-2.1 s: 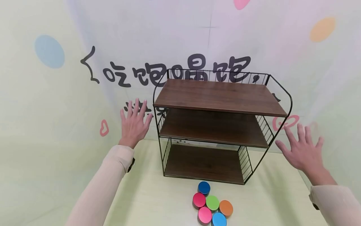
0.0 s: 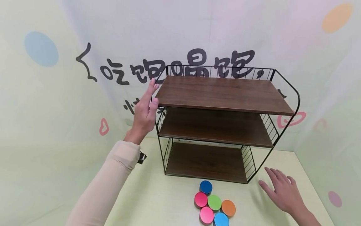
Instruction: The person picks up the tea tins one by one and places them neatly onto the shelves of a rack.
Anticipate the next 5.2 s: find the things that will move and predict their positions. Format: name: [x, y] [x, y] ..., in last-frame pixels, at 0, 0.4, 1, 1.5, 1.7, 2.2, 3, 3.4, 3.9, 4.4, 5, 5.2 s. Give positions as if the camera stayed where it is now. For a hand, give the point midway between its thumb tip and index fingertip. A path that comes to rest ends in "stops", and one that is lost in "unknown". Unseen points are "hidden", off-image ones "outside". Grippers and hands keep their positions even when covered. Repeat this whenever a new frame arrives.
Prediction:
orange round tea tin: [228, 208] [228, 208] [228, 208] [228, 208] [228, 208] [228, 208] [228, 207] [229, 207] [232, 198] [233, 191] [236, 181] [238, 176]
right hand: [257, 175] [246, 183] [234, 189] [226, 194] [224, 196] [220, 206] [220, 208] [220, 207] [226, 199] [227, 190] [230, 181] [233, 177]

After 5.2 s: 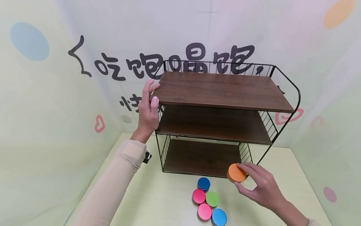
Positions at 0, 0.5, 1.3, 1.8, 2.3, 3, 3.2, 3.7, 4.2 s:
orange round tea tin: [237, 173] [242, 164] [261, 140] [276, 121] [288, 99] [286, 95] stops
right hand: [231, 174] [237, 164] [258, 141] [274, 122] [286, 99] [283, 94] [283, 95] [283, 95] [296, 96]

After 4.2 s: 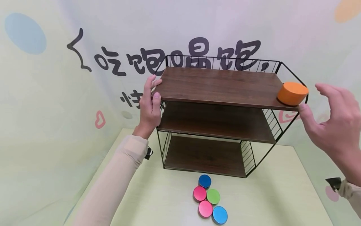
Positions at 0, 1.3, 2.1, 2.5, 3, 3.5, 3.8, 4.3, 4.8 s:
right hand: [304, 95] [262, 155] [225, 186] [216, 203] [210, 216] stops

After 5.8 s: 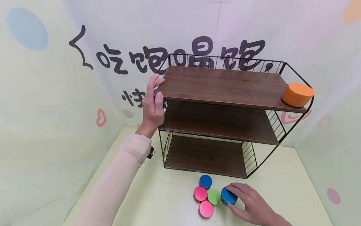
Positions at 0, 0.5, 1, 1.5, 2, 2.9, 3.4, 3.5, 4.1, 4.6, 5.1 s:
blue round tea tin: [228, 196] [229, 185] [237, 163] [246, 144] [256, 125] [268, 95] [274, 91] stops
right hand: [220, 197] [221, 185] [229, 165] [239, 144] [249, 127] [262, 93] [267, 89] [266, 89] [266, 90] [265, 90] [274, 89]

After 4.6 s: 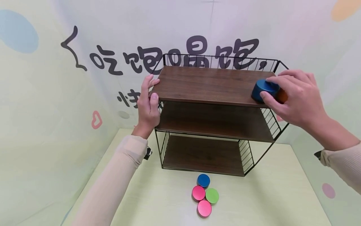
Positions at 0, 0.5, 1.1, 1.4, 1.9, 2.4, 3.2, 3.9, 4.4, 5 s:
right hand: [259, 88] [268, 87] [268, 119] [256, 138] [237, 159] [223, 173] [210, 193] [207, 197] stops

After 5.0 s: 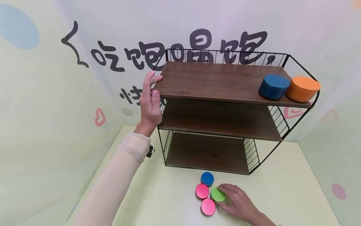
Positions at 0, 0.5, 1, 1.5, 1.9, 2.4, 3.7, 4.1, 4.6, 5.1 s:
green round tea tin: [218, 195] [219, 189] [221, 175] [222, 158] [224, 150] [227, 138] [243, 92] [245, 87] stops
right hand: [212, 196] [212, 189] [214, 175] [215, 156] [217, 148] [221, 136] [237, 90] [240, 84] stops

